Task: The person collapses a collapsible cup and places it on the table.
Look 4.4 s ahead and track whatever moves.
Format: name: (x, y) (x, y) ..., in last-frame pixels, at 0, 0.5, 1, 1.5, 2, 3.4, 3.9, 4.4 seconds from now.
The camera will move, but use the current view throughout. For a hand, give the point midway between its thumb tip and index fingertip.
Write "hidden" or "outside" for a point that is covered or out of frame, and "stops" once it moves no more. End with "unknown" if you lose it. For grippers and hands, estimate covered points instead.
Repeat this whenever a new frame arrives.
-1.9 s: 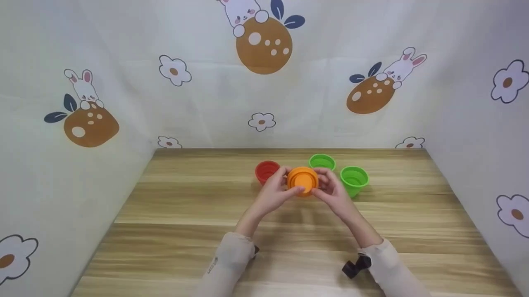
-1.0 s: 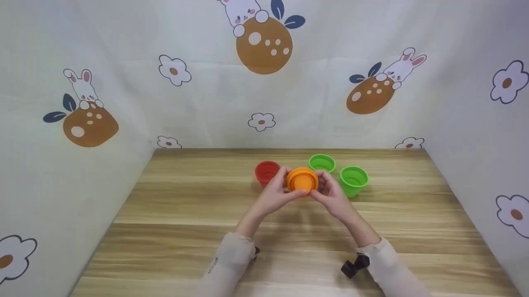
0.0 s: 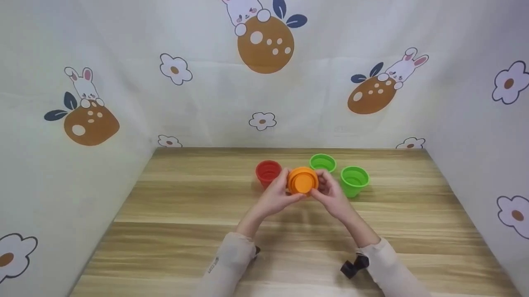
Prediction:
orange collapsible cup: (303, 181) (302, 180) (301, 181) (302, 180) (302, 178) (304, 183) (304, 192) (306, 201)
left hand: (300, 188) (298, 186) (296, 186) (296, 182) (295, 181) (294, 185) (294, 193) (292, 200)
right hand: (305, 185) (304, 186) (303, 185) (305, 182) (304, 181) (307, 184) (307, 194) (307, 202)

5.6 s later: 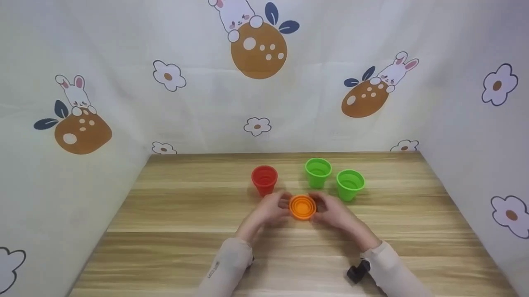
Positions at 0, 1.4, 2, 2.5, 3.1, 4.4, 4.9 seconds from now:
left hand: (290, 207) (279, 190) (270, 183) (262, 177) (255, 178) (261, 177) (265, 177)
right hand: (307, 207) (300, 197) (296, 195) (290, 190) (278, 187) (280, 184) (286, 183)

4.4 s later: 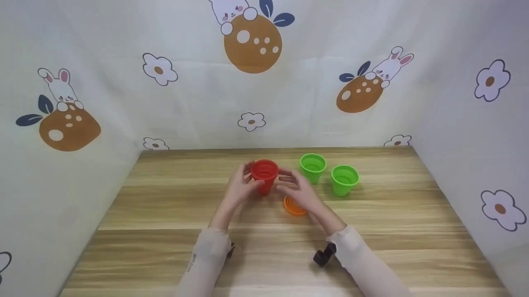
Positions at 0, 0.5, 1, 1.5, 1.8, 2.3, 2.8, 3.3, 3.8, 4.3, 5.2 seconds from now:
red collapsible cup: (264, 176) (270, 177) (275, 179) (280, 184) (282, 186) (283, 189) (284, 192) (284, 196) (285, 197) stops
left hand: (256, 174) (260, 173) (265, 175) (269, 177) (272, 178) (273, 180) (278, 185) (281, 188) stops
right hand: (275, 180) (281, 179) (284, 179) (283, 184) (284, 186) (286, 188) stops

